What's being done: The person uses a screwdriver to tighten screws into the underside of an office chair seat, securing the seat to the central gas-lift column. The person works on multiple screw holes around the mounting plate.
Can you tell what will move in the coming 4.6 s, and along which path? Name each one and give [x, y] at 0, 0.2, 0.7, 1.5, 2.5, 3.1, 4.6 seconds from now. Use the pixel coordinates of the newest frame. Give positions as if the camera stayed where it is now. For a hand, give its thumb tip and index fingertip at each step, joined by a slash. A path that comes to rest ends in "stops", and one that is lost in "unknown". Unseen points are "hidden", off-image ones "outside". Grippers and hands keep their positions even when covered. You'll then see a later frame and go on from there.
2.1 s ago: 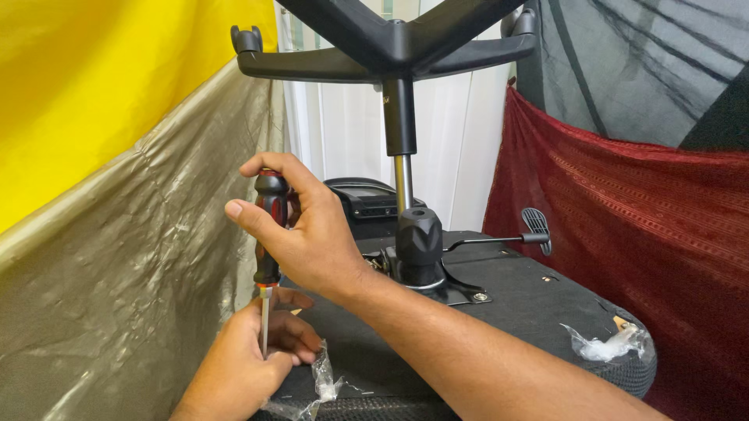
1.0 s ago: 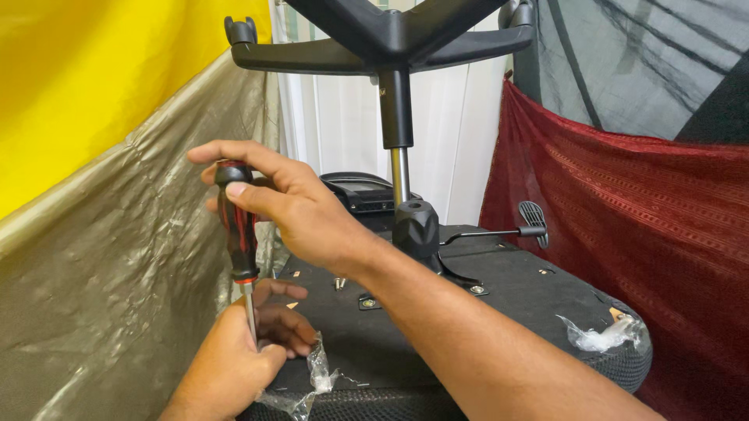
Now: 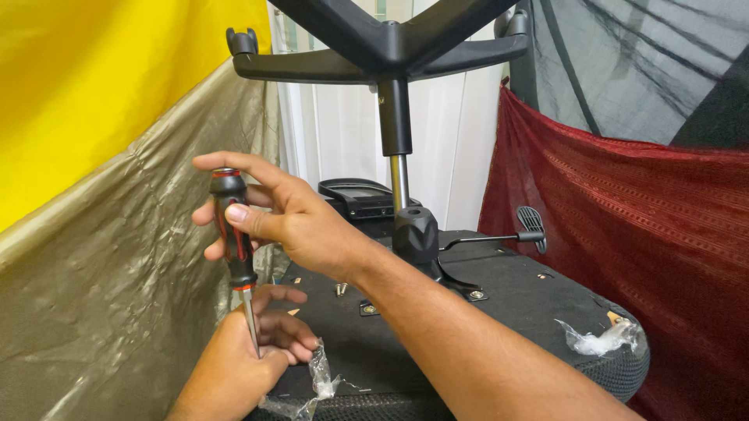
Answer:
black and red screwdriver: [239, 255] [237, 255] [233, 257] [240, 254] [234, 260] [240, 260] [229, 269]
left hand: [287, 355]/[300, 296] [283, 353]/[301, 295] [285, 356]/[301, 299] [286, 357]/[301, 299] [282, 360]/[304, 299] [287, 362]/[308, 306] [293, 360]/[308, 322]
right hand: [230, 211]/[202, 160] [221, 216]/[198, 165] [223, 208]/[190, 166] [218, 185]/[197, 162] [220, 225]/[189, 168] [220, 227]/[197, 167] [200, 257]/[175, 190]

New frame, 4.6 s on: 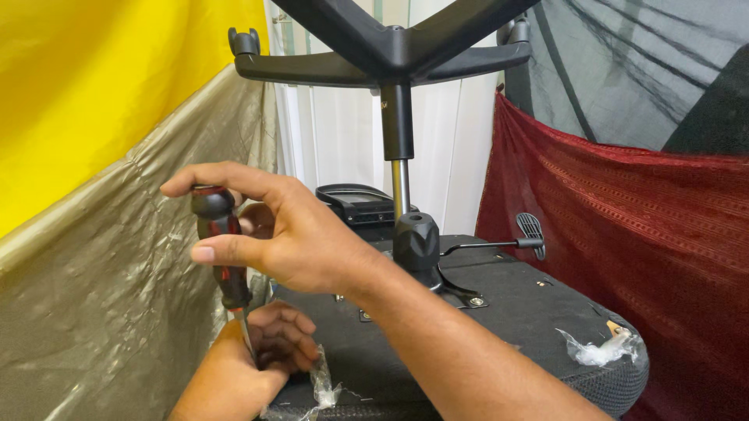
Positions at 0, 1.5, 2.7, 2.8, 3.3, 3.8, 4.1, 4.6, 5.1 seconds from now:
black and red screwdriver: [229, 275] [232, 272] [238, 269] [238, 268] [235, 269] [247, 271] [239, 269] [243, 271] [230, 272]
right hand: [201, 263]/[177, 196] [208, 228]/[170, 171] [208, 243]/[182, 184] [200, 250]/[197, 190] [214, 227]/[185, 169] [197, 247]/[208, 189] [211, 225]/[188, 175] [205, 247]/[205, 192] [212, 245]/[182, 178]

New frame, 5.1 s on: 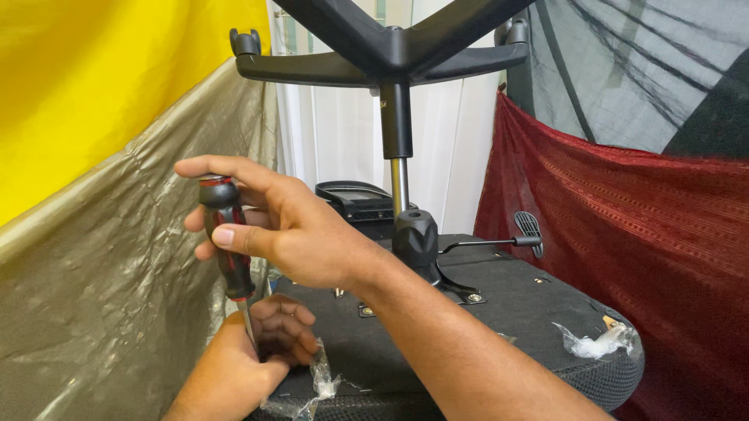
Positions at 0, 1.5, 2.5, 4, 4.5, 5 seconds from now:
black and red screwdriver: [233, 265] [249, 264] [240, 264] [248, 267] stops
right hand: [215, 239]/[185, 171] [219, 219]/[210, 181] [216, 215]/[193, 178] [194, 228]/[204, 186] [226, 215]/[197, 172] [193, 227]/[203, 180]

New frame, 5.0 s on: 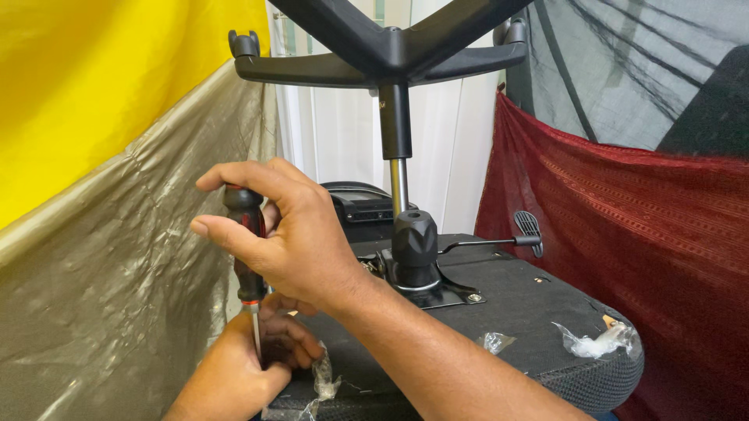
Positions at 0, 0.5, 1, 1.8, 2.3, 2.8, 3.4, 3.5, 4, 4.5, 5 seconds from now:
black and red screwdriver: [249, 270] [236, 270] [241, 274] [237, 272] [243, 275] [230, 272] [244, 273] [243, 272] [233, 271] [249, 273] [247, 270]
left hand: [290, 367]/[311, 312] [284, 373]/[311, 310] [284, 373]/[306, 310] [283, 373]/[310, 312] [282, 372]/[309, 319] [280, 372]/[308, 311] [288, 369]/[305, 309] [282, 374]/[307, 310] [282, 367]/[307, 311] [287, 363]/[301, 324] [246, 346]/[298, 328]
right hand: [194, 228]/[204, 181] [221, 227]/[179, 173] [191, 260]/[195, 195] [210, 254]/[186, 186] [199, 251]/[200, 195] [203, 254]/[166, 185] [206, 251]/[204, 199] [208, 248]/[208, 196] [215, 250]/[181, 188] [218, 247]/[210, 196] [227, 233]/[201, 183]

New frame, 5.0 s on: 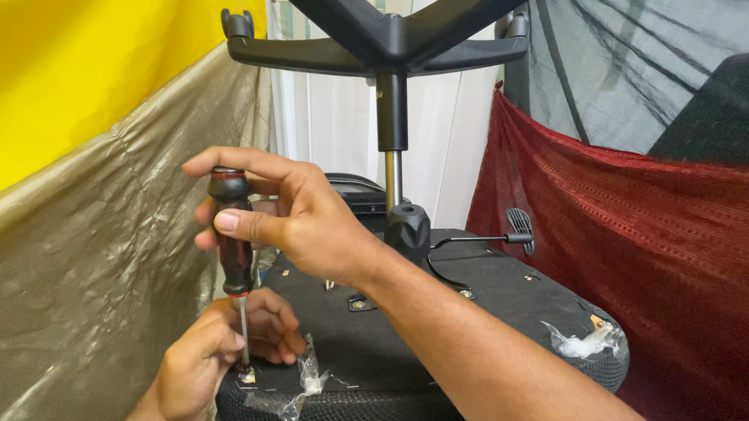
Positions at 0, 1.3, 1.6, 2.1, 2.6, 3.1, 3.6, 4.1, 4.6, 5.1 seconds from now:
black and red screwdriver: [236, 262] [240, 264] [256, 258] [480, 209] [549, 257] [604, 295] [620, 262] [616, 274] [610, 272] [602, 238]
black office chair: [407, 243] [407, 243] [407, 243] [407, 243] [404, 242] [416, 228] [427, 220] [441, 219] [438, 218] [442, 224]
left hand: [233, 339]/[287, 322] [240, 346]/[252, 346] [262, 344]/[267, 347] [285, 344]/[286, 339] [279, 318]/[252, 304] [281, 307]/[274, 280] [285, 315]/[278, 272] [284, 306]/[270, 258] [297, 299]/[274, 257] [375, 239]/[376, 231]
right hand: [217, 223]/[191, 170] [212, 233]/[207, 189] [227, 210]/[236, 168] [446, 142]/[455, 133] [507, 264]/[525, 278] [526, 261]/[547, 279] [560, 251]/[580, 268] [561, 258]/[564, 274] [554, 255]/[567, 265] [543, 229]/[555, 209]

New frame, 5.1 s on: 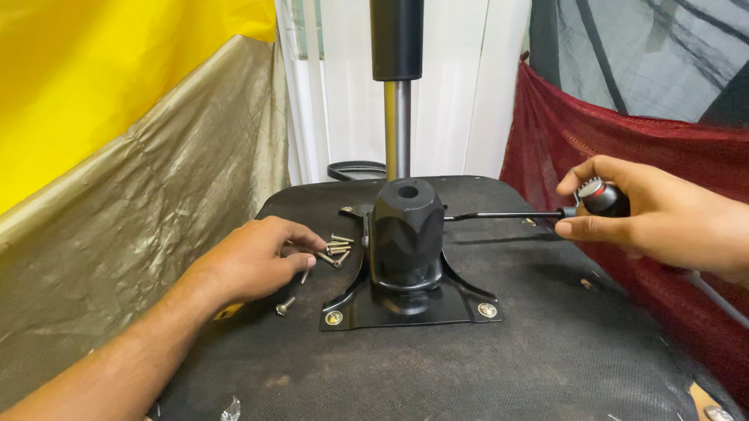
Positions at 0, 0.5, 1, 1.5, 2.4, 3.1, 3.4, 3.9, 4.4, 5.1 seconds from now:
black and red screwdriver: [655, 243] [637, 232] [649, 206] [629, 181] [596, 185] [585, 179] [583, 177] [556, 179] [555, 181] [560, 188]
silver screw: [326, 257] [330, 261] [310, 191] [506, 177] [539, 280] [538, 280] [534, 278] [529, 274] [538, 278] hidden
left hand: [319, 261]/[322, 246] [321, 258]/[324, 256] [306, 192]/[310, 192] [501, 164]/[504, 155] [537, 275]/[545, 258] [538, 275]/[534, 256] [533, 273]/[535, 259] [541, 282]/[536, 269] [546, 284]/[545, 273] [569, 286]/[554, 286]
right hand: [562, 233]/[576, 203] [548, 206]/[562, 199] [585, 170]/[575, 163] [585, 131]/[574, 129] [571, 129]/[565, 123] [580, 117]/[585, 118] [584, 115]/[588, 117] [578, 118]/[550, 107] [537, 148]/[545, 106] [561, 156]/[550, 108]

